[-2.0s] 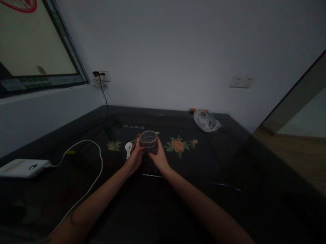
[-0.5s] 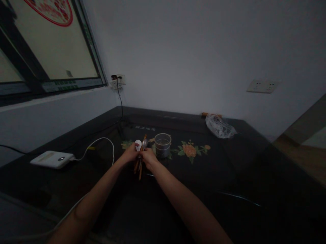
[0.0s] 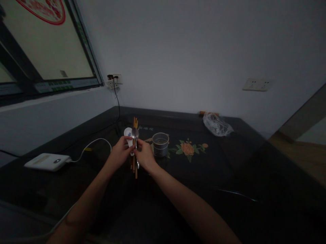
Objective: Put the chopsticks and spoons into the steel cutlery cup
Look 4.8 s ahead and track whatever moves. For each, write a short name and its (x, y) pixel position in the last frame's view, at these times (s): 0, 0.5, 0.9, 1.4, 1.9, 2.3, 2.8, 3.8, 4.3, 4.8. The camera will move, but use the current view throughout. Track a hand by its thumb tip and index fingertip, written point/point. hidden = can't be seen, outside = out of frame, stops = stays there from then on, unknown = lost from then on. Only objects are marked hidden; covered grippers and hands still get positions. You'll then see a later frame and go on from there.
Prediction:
white ceramic spoon: (129, 138) (190, 150) (201, 173) (203, 178) (200, 180) stops
steel spoon with large bowl: (135, 140) (199, 151) (213, 172) (214, 174) (219, 176) (220, 179) (220, 181) (229, 182) (230, 174) (230, 174)
long thin steel spoon: hidden hidden hidden (224, 198) (221, 191) stops
pair of wooden chopsticks: (135, 149) (196, 164) (209, 191) (207, 193) stops
pair of wooden chopsticks: (134, 148) (194, 161) (206, 187) stops
pair of wooden chopsticks: (137, 151) (197, 167) (211, 195) (219, 206) (223, 209) stops
left hand: (136, 146)/(133, 140) (193, 163)/(194, 154) (206, 185)/(208, 179) (208, 191)/(208, 184) (206, 191)/(206, 183) (208, 190)/(206, 182) (206, 184)/(206, 179) (168, 158)/(170, 153) (151, 147)/(149, 141) (160, 150)/(157, 141)
right hand: (134, 150)/(131, 139) (193, 166)/(191, 152) (208, 184)/(203, 171) (213, 186)/(210, 172) (218, 187)/(216, 171) (222, 188)/(216, 175) (221, 192)/(213, 174) (230, 187)/(224, 174) (177, 155)/(174, 149) (164, 152)/(165, 142)

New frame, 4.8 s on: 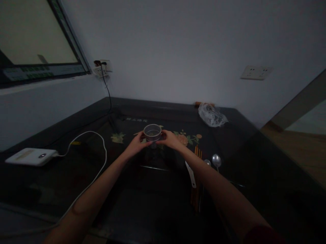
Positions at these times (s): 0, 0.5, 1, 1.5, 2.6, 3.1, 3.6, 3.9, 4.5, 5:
steel cutlery cup: (152, 135) (171, 143) (181, 159) (179, 159) (180, 158) (183, 158) stops
pair of wooden chopsticks: (212, 196) (212, 196) hidden hidden (213, 190) (204, 181) (205, 181) (204, 181) (211, 181) (211, 181)
left hand: (153, 142)/(150, 132) (170, 151)/(167, 138) (179, 170)/(175, 154) (178, 168)/(175, 152) (176, 167)/(173, 146) (170, 176)/(179, 172) (195, 226)/(207, 219) (194, 224)/(205, 218) (193, 220)/(205, 216) (192, 213)/(204, 211)
right hand: (156, 143)/(158, 134) (173, 151)/(174, 139) (184, 172)/(186, 160) (184, 171)/(186, 158) (207, 177)/(209, 181) (200, 169)/(202, 174) (199, 166)/(203, 171) (199, 167)/(202, 169) (200, 165)/(204, 167) (202, 166)/(204, 167)

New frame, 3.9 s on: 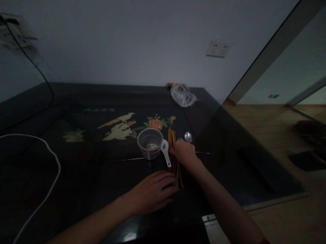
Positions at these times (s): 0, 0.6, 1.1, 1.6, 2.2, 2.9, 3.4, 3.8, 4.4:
pair of wooden chopsticks: (177, 159) (177, 158) (178, 158) (179, 158) (192, 140) (187, 145) (190, 142) (220, 128) (162, 105)
left hand: (170, 200)/(180, 190) (169, 196)/(179, 189) (168, 191)/(178, 185) (169, 191)/(179, 185) (172, 191)/(184, 184) (181, 160)/(182, 160) (182, 160)/(184, 157) (178, 156)/(180, 149) (149, 139)/(150, 120)
right hand: (173, 148)/(176, 148) (174, 145)/(178, 145) (175, 145)/(178, 146) (176, 147)/(177, 147) (188, 137)/(190, 140) (186, 153)/(185, 154) (186, 151)/(185, 153) (208, 134)/(206, 132) (156, 110)/(156, 109)

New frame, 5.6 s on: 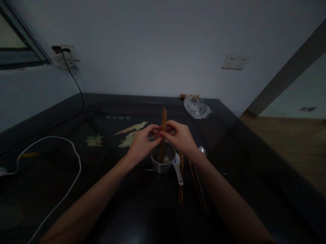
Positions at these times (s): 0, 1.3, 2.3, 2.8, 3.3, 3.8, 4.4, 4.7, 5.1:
pair of wooden chopsticks: (181, 176) (182, 179) (193, 160) (208, 151) (215, 162) (207, 163) (139, 109) (152, 125) (159, 132)
pair of wooden chopsticks: (196, 182) (196, 182) (189, 185) (188, 179) stops
left hand: (162, 137)/(162, 130) (188, 152)/(190, 143) (199, 148)/(199, 150) (218, 151)/(221, 147) (219, 172)/(223, 171) (207, 176)/(211, 176) (152, 126)/(151, 122) (157, 132)/(156, 132) (160, 137)/(159, 136)
right hand: (161, 134)/(161, 131) (199, 164)/(198, 167) (197, 164)/(199, 166) (201, 179)/(195, 170) (199, 187)/(193, 177) (195, 187)/(192, 184) (186, 165)/(185, 166) (183, 167)/(181, 166) (185, 167)/(182, 167)

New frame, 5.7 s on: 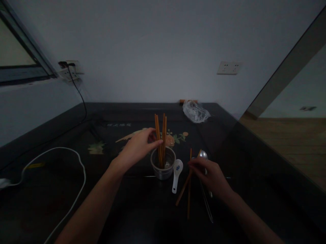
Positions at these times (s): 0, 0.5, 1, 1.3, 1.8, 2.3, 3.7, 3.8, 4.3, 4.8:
pair of wooden chopsticks: (189, 180) (189, 180) (189, 180) (189, 180) (189, 181) (192, 183) (193, 178) (194, 179) (199, 176) (197, 166)
left hand: (162, 140)/(159, 136) (160, 137)/(159, 139) (161, 138)/(159, 140) (160, 139)/(159, 139) (162, 139)/(157, 131) (197, 195)/(202, 188) (205, 233)/(205, 221) (205, 236)/(205, 221) (201, 221)/(201, 210) (196, 200)/(197, 201)
right hand: (191, 166)/(188, 166) (193, 163)/(191, 163) (193, 163)/(190, 163) (194, 166)/(191, 166) (190, 171)/(188, 172) (188, 174)/(187, 175) (192, 169)/(188, 167) (192, 167)/(188, 166) (193, 164)/(193, 160) (193, 176)/(189, 161)

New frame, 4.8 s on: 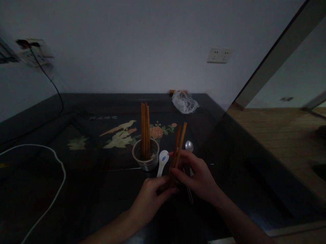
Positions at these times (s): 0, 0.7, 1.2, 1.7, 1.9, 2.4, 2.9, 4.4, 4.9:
steel spoon with large bowl: (190, 148) (190, 148) (190, 148) (190, 148) (190, 148) (190, 148) (190, 148) (190, 148) (189, 162)
pair of wooden chopsticks: (177, 156) (180, 170) (183, 178) (205, 137) (204, 109) (153, 124) (152, 131) stops
left hand: (176, 188)/(178, 189) (171, 192)/(176, 187) (171, 194)/(178, 190) (165, 187)/(172, 176) (164, 186)/(172, 182) (167, 188)/(173, 185) (166, 185)/(173, 184) (165, 187)/(173, 187) (163, 185)/(170, 185)
right hand: (171, 166)/(169, 152) (171, 184)/(169, 182) (169, 191)/(168, 191) (185, 156)/(185, 153) (189, 111)/(194, 105) (149, 129)/(150, 126) (150, 130)/(151, 133) (168, 132)/(173, 136) (184, 150)/(187, 153)

